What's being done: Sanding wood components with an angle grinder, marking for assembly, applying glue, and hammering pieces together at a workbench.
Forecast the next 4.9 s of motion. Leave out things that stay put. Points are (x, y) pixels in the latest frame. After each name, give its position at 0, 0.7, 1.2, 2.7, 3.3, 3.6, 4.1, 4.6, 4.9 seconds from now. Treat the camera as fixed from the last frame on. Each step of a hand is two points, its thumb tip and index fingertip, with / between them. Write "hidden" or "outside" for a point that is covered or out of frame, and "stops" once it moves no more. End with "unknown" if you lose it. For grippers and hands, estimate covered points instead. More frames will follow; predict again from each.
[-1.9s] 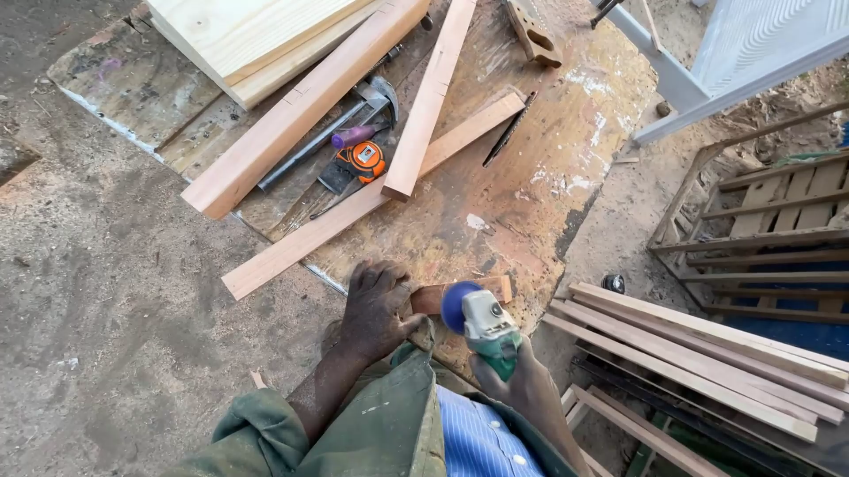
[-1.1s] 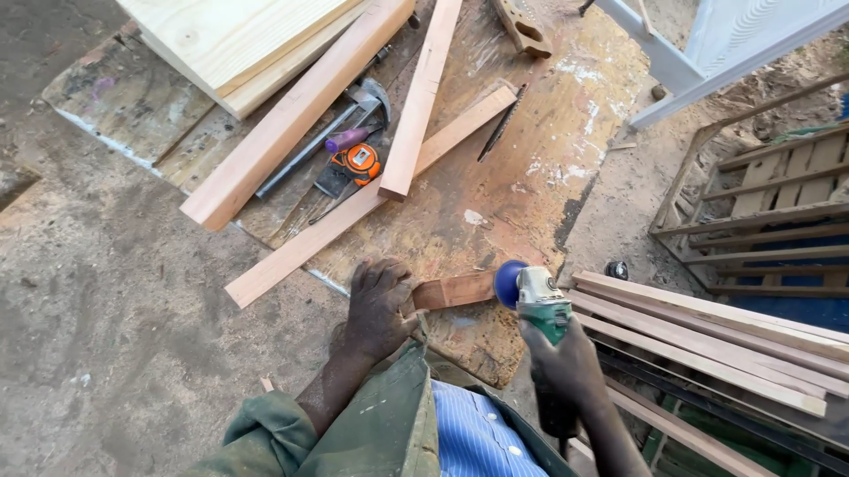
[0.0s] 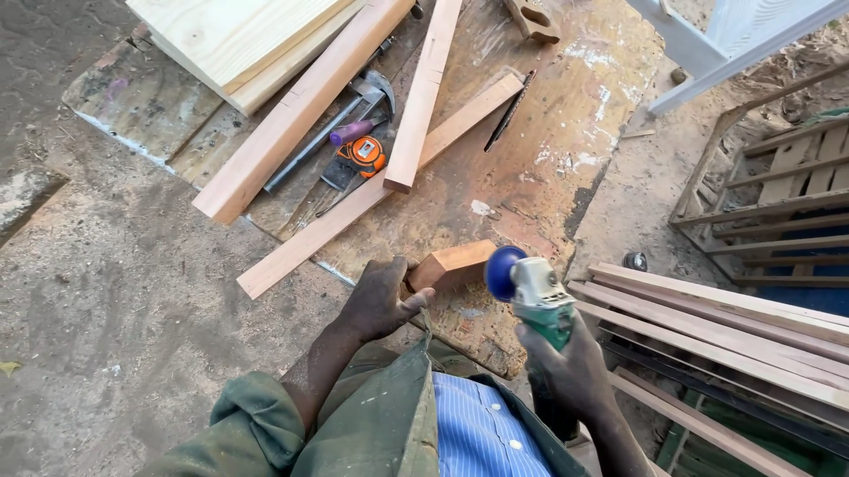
green angle grinder: (547, 313) (584, 306) (511, 312) (509, 328) (508, 339) (548, 320) (565, 302) (610, 358) (625, 370)
short angled wood block: (451, 265) (457, 273) (443, 269) (449, 297) (457, 289) (464, 289) (468, 287) (478, 293) (497, 288)
left hand: (430, 294)/(414, 274) (427, 302)/(414, 288) (429, 298)/(409, 295) (440, 320)/(429, 295) (448, 321)/(429, 290) (449, 320)/(429, 289) (443, 316)/(428, 290) (427, 292)/(480, 263) (460, 279)/(482, 264)
right hand: (521, 330)/(531, 320) (565, 309)/(565, 315) (493, 339)/(504, 320) (491, 349)/(518, 331) (482, 360)/(518, 350) (512, 330)/(547, 329) (545, 308)/(555, 308) (592, 359)/(592, 366) (604, 369)/(606, 376)

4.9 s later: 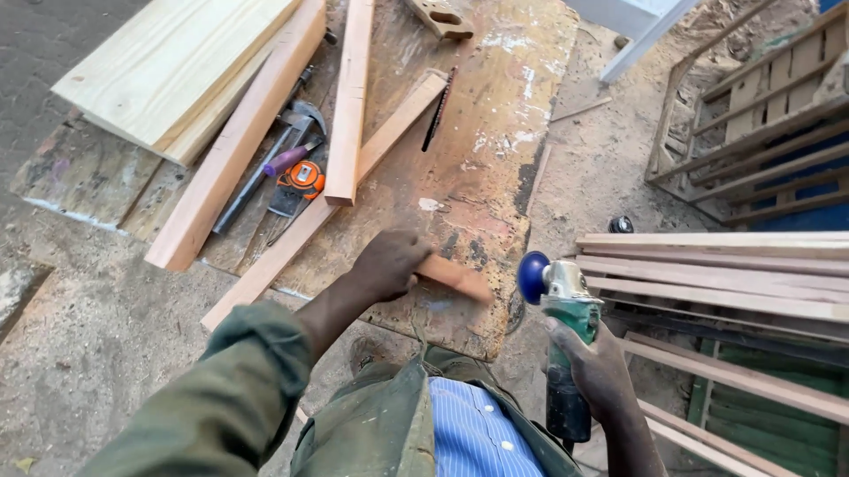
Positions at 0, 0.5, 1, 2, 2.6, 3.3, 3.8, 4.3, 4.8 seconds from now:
green angle grinder: (569, 322) (495, 295) (508, 272) (523, 296) (472, 308) (516, 294) (508, 293) (452, 282) (491, 277)
short angled wood block: (448, 274) (425, 275) (433, 264) (418, 262) (403, 279) (417, 276) (395, 262) (398, 267) (407, 263)
left hand: (412, 274)/(428, 255) (415, 303)/(399, 278) (409, 299)/(396, 281) (405, 289)/(392, 260) (388, 310)/(376, 299) (386, 302)/(385, 271) (381, 289)/(349, 273) (385, 296)/(365, 269) (386, 300)/(369, 269)
right hand: (549, 325)/(555, 332) (471, 310)/(497, 304) (472, 289)/(499, 283) (508, 303)/(509, 296) (447, 334)/(468, 315) (483, 312)/(513, 308) (476, 302)/(499, 304) (430, 305)/(453, 294) (462, 291)/(491, 286)

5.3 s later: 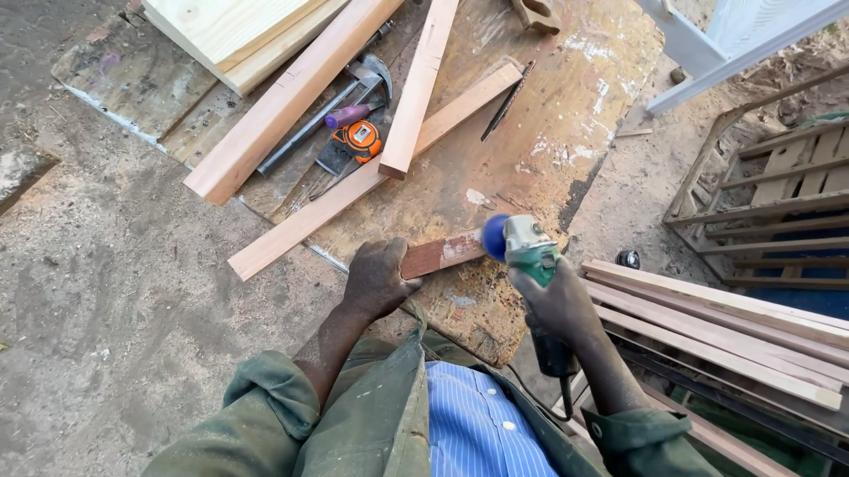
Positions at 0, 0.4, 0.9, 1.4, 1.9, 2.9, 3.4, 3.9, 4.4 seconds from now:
green angle grinder: (536, 265) (525, 277) (505, 278) (531, 291) (520, 284) (595, 337) (577, 323) (506, 302) (517, 287)
short angled wood block: (446, 252) (446, 254) (436, 257) (443, 252) (440, 254) (449, 259) (465, 250) (445, 257) (442, 255)
left hand: (422, 281)/(407, 253) (422, 282)/(410, 250) (420, 281)/(407, 252) (416, 281)/(407, 247) (417, 282)/(406, 247) (436, 220)/(408, 222) (443, 286)/(428, 248) (426, 286)/(411, 254) (426, 283)/(412, 251)
right hand: (495, 277)/(525, 275) (489, 289)/(520, 288) (475, 293)/(501, 289) (497, 300)/(525, 297) (485, 297)/(514, 296) (574, 330)/(577, 342) (557, 325)/(560, 317) (481, 315)/(504, 309) (486, 299)/(506, 297)

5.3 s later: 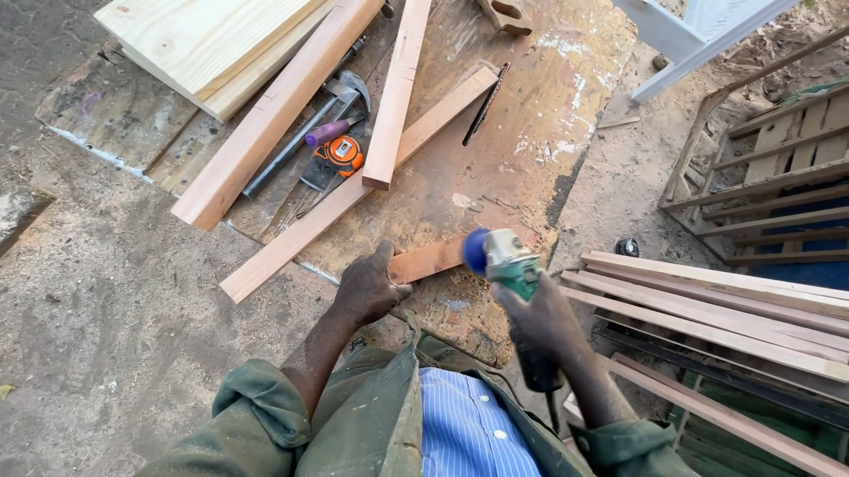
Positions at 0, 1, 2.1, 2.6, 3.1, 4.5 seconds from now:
green angle grinder: (516, 280) (481, 293) (494, 298) (488, 281) (569, 306) (467, 275)
short angled wood block: (432, 258) (420, 264) (428, 263) (416, 266) (429, 248) (393, 250)
left hand: (414, 288)/(401, 258) (412, 292)/(396, 263) (412, 291)/(395, 263) (410, 291)/(394, 263) (417, 262)/(394, 249) (419, 276)/(400, 260)
right hand: (489, 291)/(506, 287) (456, 310)/(485, 306) (466, 316)/(488, 310) (466, 299)/(481, 289) (551, 312)/(548, 311) (446, 288)/(458, 282)

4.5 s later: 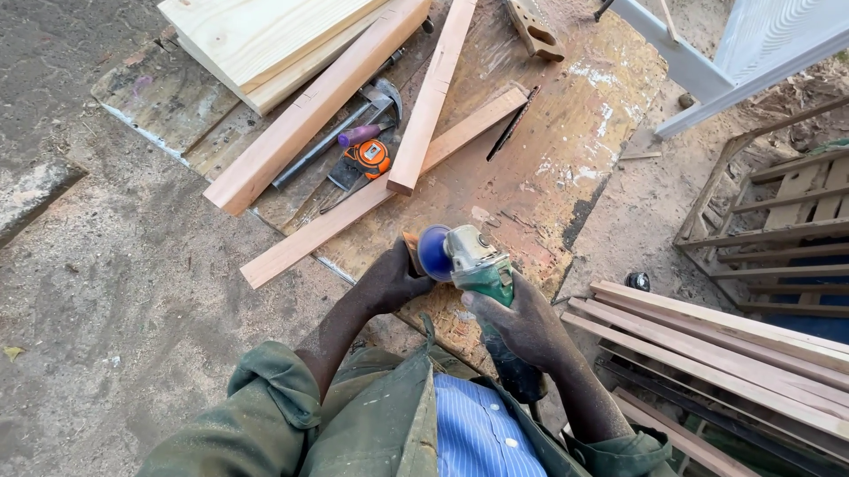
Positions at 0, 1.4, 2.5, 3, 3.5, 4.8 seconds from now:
green angle grinder: (487, 282) (502, 299) (704, 404) outside outside (652, 49)
short angled wood block: (415, 252) (444, 292) (441, 268) (403, 247) hidden (458, 231)
left hand: (439, 280)/(420, 263) (439, 296)/(440, 277) (445, 281)/(439, 273) (401, 222)/(408, 218) unknown
right hand: (466, 292)/(477, 288) (479, 302)/(483, 301) (638, 376)/(605, 373) outside/(764, 403) (770, 457)/(717, 405) (610, 101)/(632, 98)

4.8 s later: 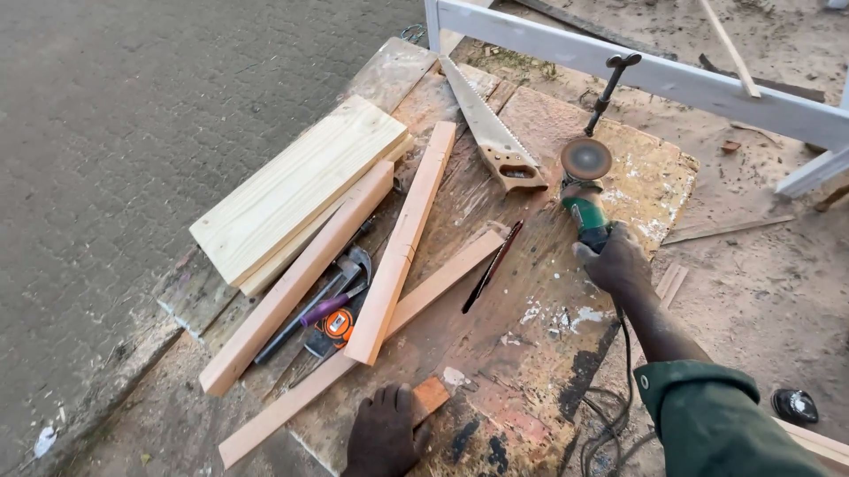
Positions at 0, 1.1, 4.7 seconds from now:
green angle grinder: (585, 207) (558, 211) (558, 211)
short angled wood block: (424, 399) (339, 270) (339, 270)
long wooden batten with pencil marks: (405, 238) (405, 238) (471, 352)
left hand: (430, 421)/(408, 391) (270, 305)/(264, 296) (389, 471)/(372, 428)
right hand: (577, 246)/(609, 237) (304, 417)/(312, 404) (473, 422)/(480, 434)

